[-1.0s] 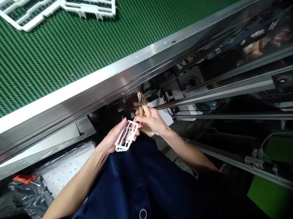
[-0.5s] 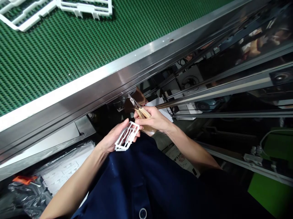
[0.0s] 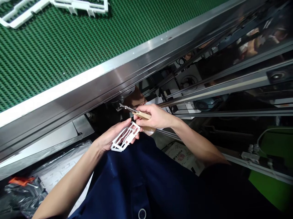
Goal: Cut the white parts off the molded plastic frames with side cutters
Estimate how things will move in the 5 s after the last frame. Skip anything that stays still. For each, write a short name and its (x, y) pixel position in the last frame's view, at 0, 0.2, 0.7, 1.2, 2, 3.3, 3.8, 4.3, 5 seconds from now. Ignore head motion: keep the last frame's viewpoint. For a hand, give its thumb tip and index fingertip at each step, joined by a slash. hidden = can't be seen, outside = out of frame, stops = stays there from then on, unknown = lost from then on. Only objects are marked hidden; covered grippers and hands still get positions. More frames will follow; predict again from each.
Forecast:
side cutters with tan handles: (136, 112) (135, 114) (143, 109) (137, 112) hidden (132, 116) (114, 130) (96, 144) (57, 131)
stacked white plastic frames: (125, 136) (125, 136) (124, 131) (124, 129) (123, 126) (114, 132) hidden hidden (94, 177)
left hand: (132, 120)/(142, 129) (133, 121)/(142, 130) (128, 113)/(139, 123) (127, 111)/(137, 120) (122, 108)/(135, 114) (107, 122)/(114, 117) unknown
right hand: (139, 123)/(136, 120) (140, 123)/(136, 121) (145, 118)/(142, 115) (135, 115)/(134, 112) unknown

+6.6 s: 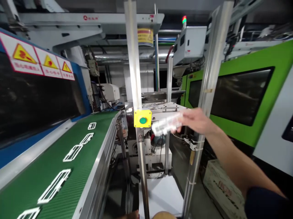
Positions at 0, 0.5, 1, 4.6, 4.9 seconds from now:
small pale slotted insert: (167, 125) (149, 107) hidden hidden hidden
right hand: (176, 119)/(169, 124) (153, 110)/(154, 110) (153, 105)/(154, 105) unknown

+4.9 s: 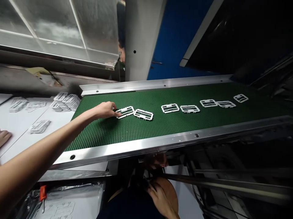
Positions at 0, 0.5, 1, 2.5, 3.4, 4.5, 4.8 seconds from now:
side cutters with tan handles: (126, 173) (162, 177) (192, 178) (179, 177) (179, 179) (175, 180) (175, 181)
white slotted plastic frame: (125, 112) (125, 114) (166, 187) (159, 185) (160, 186) (158, 191) (157, 191)
small pale slotted insert: hidden hidden (140, 168) (133, 191) (139, 180) (137, 185) (136, 187)
left hand: (120, 115)/(116, 111) (123, 119)/(119, 115) (154, 173)/(151, 169) (146, 177)/(146, 180) (149, 184)/(146, 188) (147, 189)/(144, 193) (146, 189)/(144, 195)
right hand: (150, 188)/(146, 185) (160, 179)/(158, 175) (181, 186)/(177, 180) (167, 187)/(171, 182) (169, 189)/(172, 183) (166, 193)/(169, 185) (166, 193)/(168, 186)

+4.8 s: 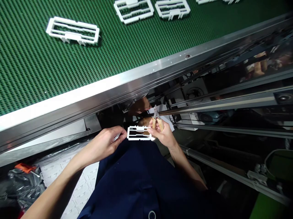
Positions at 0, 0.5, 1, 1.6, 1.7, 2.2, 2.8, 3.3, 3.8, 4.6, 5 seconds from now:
side cutters with tan handles: (157, 119) (156, 122) (155, 122) (154, 123) (153, 123) (146, 135) (157, 139) (157, 140) (156, 127) (157, 129) (158, 132)
white slotted plastic frame: (139, 133) (140, 137) (140, 136) (139, 137) (139, 137) (137, 147) (143, 147) (145, 148) (144, 142) (137, 138) (137, 142)
small pale slotted insert: (116, 137) (118, 137) (118, 137) (117, 136) (117, 136) (124, 136) (133, 135) (136, 135) (134, 128) (127, 137) (127, 140)
left hand: (127, 136)/(127, 140) (127, 136)/(125, 139) (129, 137)/(126, 142) (128, 136)/(126, 139) (129, 137)/(128, 139) (132, 140)/(134, 144) (143, 138)/(141, 143) (144, 138)/(143, 142) (147, 132)/(144, 134) (134, 127)/(143, 125) (136, 131)/(144, 128)
right hand: (148, 131)/(150, 125) (149, 134)/(150, 128) (148, 134)/(149, 127) (147, 135)/(148, 128) (147, 135)/(148, 128) (142, 143)/(142, 140) (164, 141)/(160, 135) (169, 137)/(165, 136) (150, 138)/(151, 133) (151, 135)/(152, 129) (160, 134)/(159, 129)

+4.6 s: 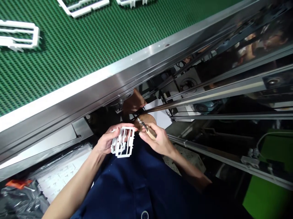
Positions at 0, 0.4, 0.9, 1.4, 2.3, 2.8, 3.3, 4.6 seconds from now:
side cutters with tan handles: (146, 128) (148, 131) (148, 132) (150, 133) (143, 127) (163, 113) (187, 94) (150, 107)
white slotted plastic frame: (126, 142) (126, 146) (126, 146) (126, 145) (131, 143) (137, 130) (142, 117) (135, 126)
left hand: (121, 130)/(132, 126) (122, 135)/(133, 129) (124, 136)/(135, 131) (125, 134)/(136, 131) (138, 134)/(142, 132) unknown
right hand: (141, 136)/(142, 129) (151, 133)/(149, 128) (151, 135)/(150, 129) (154, 135)/(155, 134) (147, 132)/(145, 131) unknown

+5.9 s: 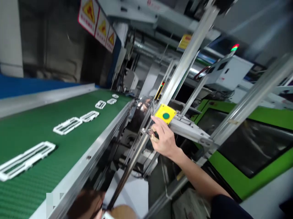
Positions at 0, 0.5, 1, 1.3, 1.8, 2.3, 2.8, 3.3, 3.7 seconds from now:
side cutters with tan handles: (149, 132) (153, 130) (126, 168) (104, 217) (112, 207) outside outside outside outside
white slotted plastic frame: (27, 161) (27, 161) (27, 161) (27, 161) (27, 161) (27, 161) hidden hidden outside
right hand: (152, 136)/(150, 131) (161, 131)/(157, 127) (122, 178)/(125, 177) outside outside outside outside unknown

